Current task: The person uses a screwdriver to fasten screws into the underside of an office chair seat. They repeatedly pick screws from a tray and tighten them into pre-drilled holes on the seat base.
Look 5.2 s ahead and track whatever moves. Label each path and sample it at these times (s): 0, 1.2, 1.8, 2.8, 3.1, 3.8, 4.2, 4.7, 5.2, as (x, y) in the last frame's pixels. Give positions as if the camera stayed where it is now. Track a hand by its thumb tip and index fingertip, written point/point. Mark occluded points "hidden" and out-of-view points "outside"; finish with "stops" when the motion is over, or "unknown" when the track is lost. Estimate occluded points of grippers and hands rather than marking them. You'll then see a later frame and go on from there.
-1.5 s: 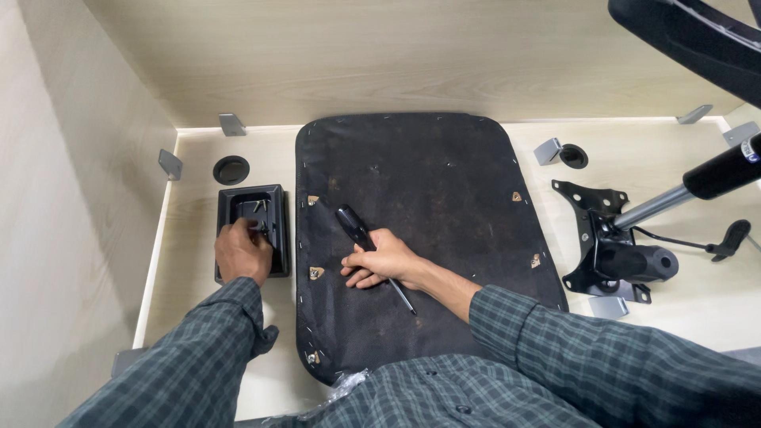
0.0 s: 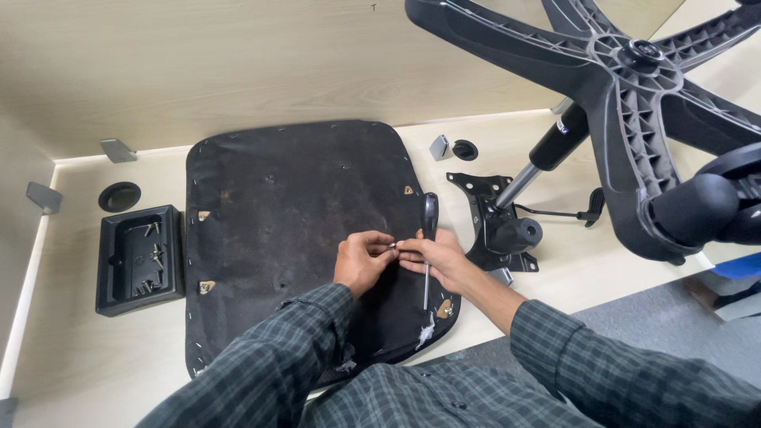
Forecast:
black-handled screwdriver: (428, 247) (464, 243) (461, 244) (464, 239) (460, 237) (468, 204) (460, 202) (451, 206) (449, 203)
small metal screw: (394, 245) (426, 251) (428, 252) (429, 246) stops
left hand: (391, 250)/(389, 240) (413, 259)/(414, 241) (427, 254)/(425, 246) (422, 257)/(421, 239) (428, 252)/(428, 238) stops
right hand: (402, 244)/(416, 241) (433, 245)/(454, 237) (434, 244)/(450, 239) (438, 239)/(453, 235) (431, 242)/(448, 237) (456, 189)/(452, 207) (444, 192)/(443, 199) (437, 211)/(439, 202) (435, 209)/(436, 196)

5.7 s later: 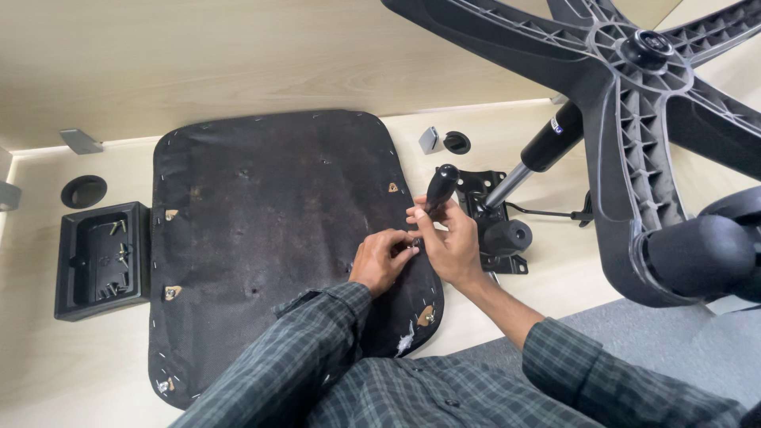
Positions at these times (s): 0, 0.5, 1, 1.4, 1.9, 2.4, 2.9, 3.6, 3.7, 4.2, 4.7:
black-handled screwdriver: (433, 203) (431, 204) (423, 216) (431, 211) (427, 231) (421, 239) stops
right hand: (419, 212)/(417, 199) (418, 215)/(417, 201) (408, 222)/(410, 206) (405, 217)/(421, 208) (410, 237)/(421, 239) (406, 244)/(412, 244) stops

